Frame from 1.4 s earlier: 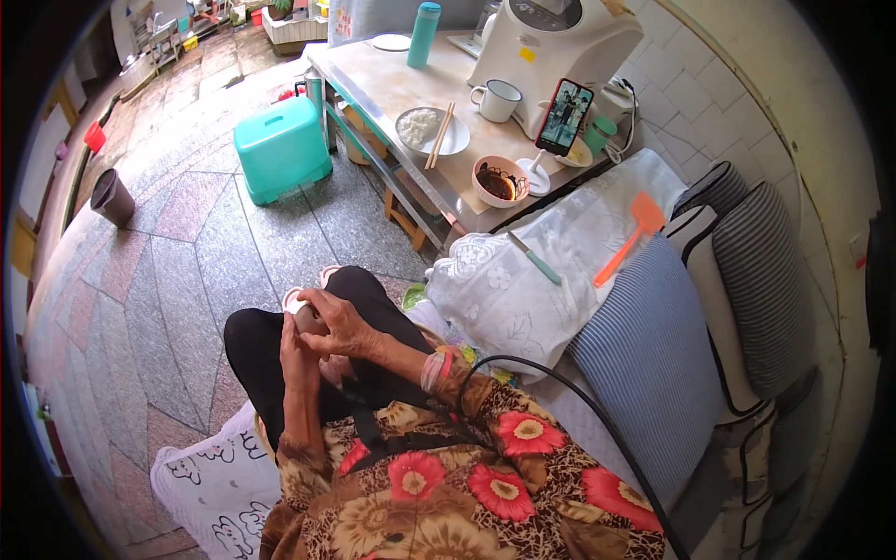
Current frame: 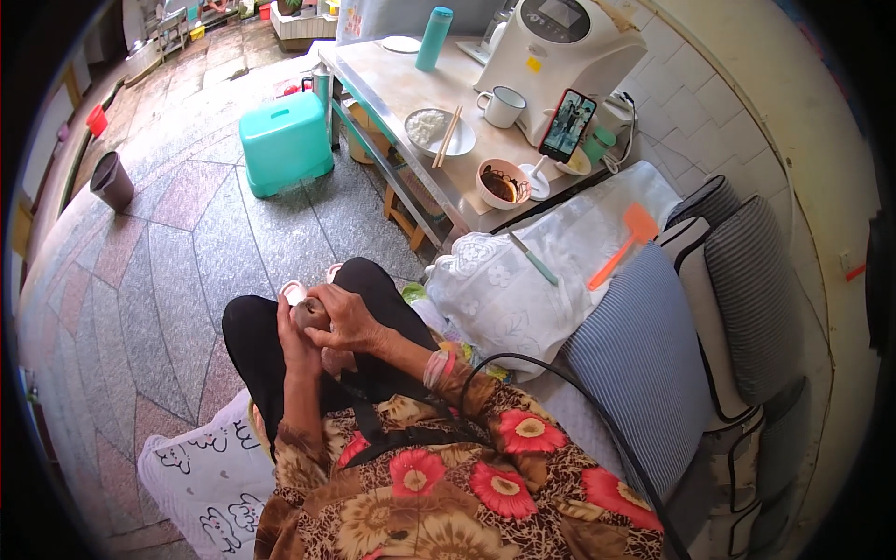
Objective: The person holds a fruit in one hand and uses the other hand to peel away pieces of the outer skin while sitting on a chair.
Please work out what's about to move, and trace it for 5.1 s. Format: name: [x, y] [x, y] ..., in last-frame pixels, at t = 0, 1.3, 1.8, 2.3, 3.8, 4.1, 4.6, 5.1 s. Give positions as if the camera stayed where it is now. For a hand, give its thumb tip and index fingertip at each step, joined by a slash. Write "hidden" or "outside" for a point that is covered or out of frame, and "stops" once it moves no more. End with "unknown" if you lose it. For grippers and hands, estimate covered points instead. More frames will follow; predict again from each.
right hand: [311, 329]/[311, 294] [310, 337]/[303, 304] [312, 332]/[305, 300] [314, 329]/[307, 298] [305, 326]/[300, 292] [311, 317]/[310, 289] stops

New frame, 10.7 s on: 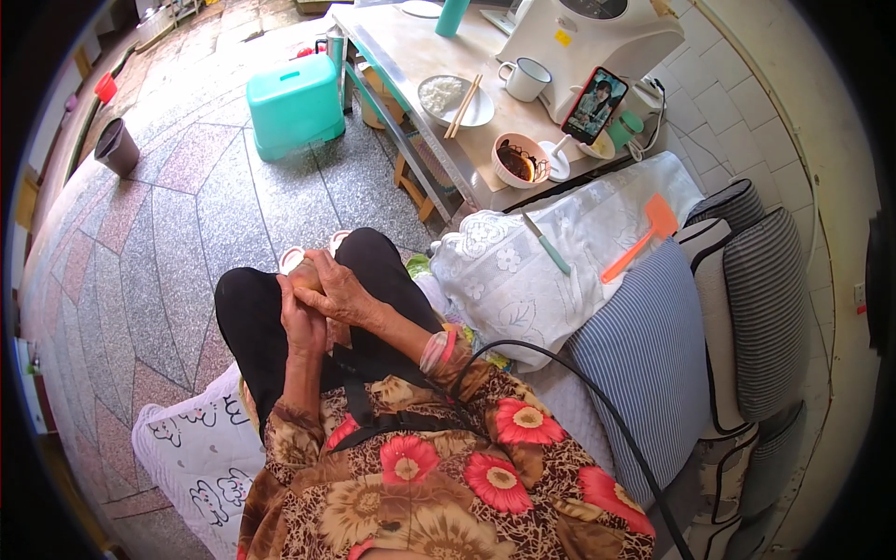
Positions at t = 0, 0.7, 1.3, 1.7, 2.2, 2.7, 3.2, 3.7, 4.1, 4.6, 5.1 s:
left hand: [275, 278]/[307, 261] [292, 273]/[315, 266] [298, 273]/[312, 252] [300, 271]/[312, 253] [295, 273]/[318, 257] [284, 280]/[299, 261] [301, 274]/[313, 258] [295, 274]/[304, 251] [297, 272]/[305, 254] [287, 276]/[297, 258] [299, 270]/[307, 251]
right hand: [300, 291]/[307, 253] [313, 280]/[316, 251] [312, 275]/[312, 252] [312, 274]/[316, 254] [308, 279]/[314, 250] [303, 281]/[309, 256] [317, 273]/[321, 250] stops

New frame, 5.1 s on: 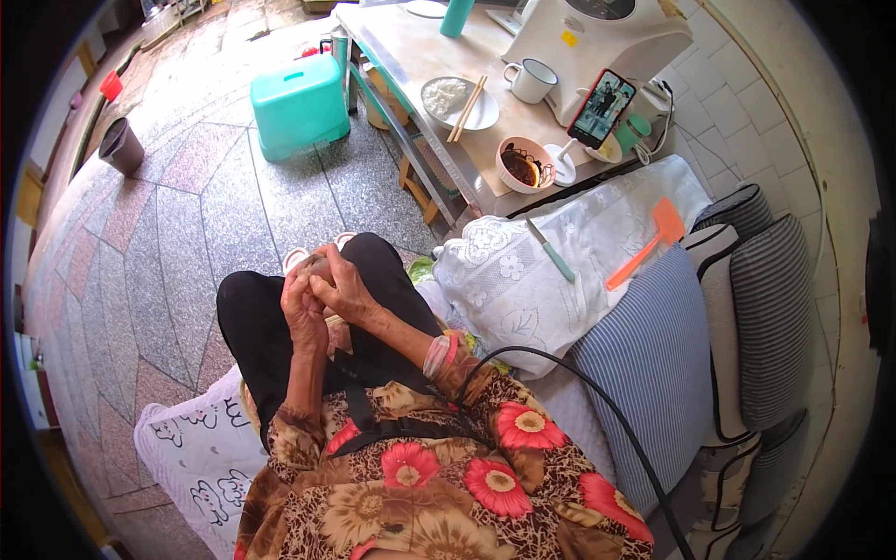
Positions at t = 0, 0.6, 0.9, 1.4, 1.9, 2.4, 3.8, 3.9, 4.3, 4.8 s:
left hand: [301, 274]/[309, 254] [301, 280]/[301, 260] [307, 278]/[305, 261] [311, 271]/[308, 254] [306, 272]/[307, 256] [288, 279]/[294, 270] [292, 273]/[309, 269] [294, 272]/[310, 265] [304, 269]/[318, 254] [303, 268]/[313, 257]

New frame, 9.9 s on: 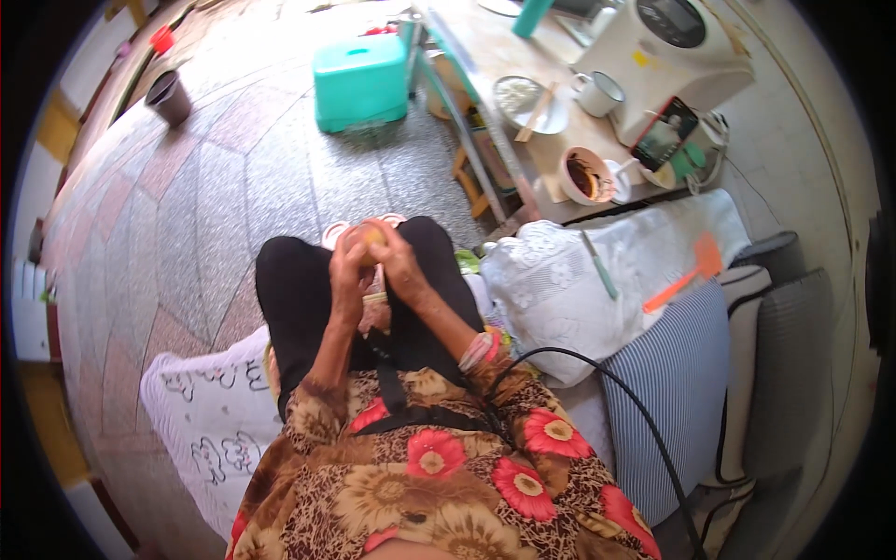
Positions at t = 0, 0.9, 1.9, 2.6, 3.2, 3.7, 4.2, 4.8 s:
left hand: [355, 241]/[366, 228] [345, 237]/[353, 230] [349, 240]/[355, 238] [353, 245]/[361, 232] [347, 239]/[353, 235] [340, 235]/[352, 231] stops
right hand: [373, 244]/[365, 224] [360, 249]/[366, 224] [364, 245]/[361, 231] [363, 244]/[372, 226] [360, 251]/[367, 223] [360, 245]/[361, 229] [356, 247]/[365, 232] [345, 255]/[361, 230]

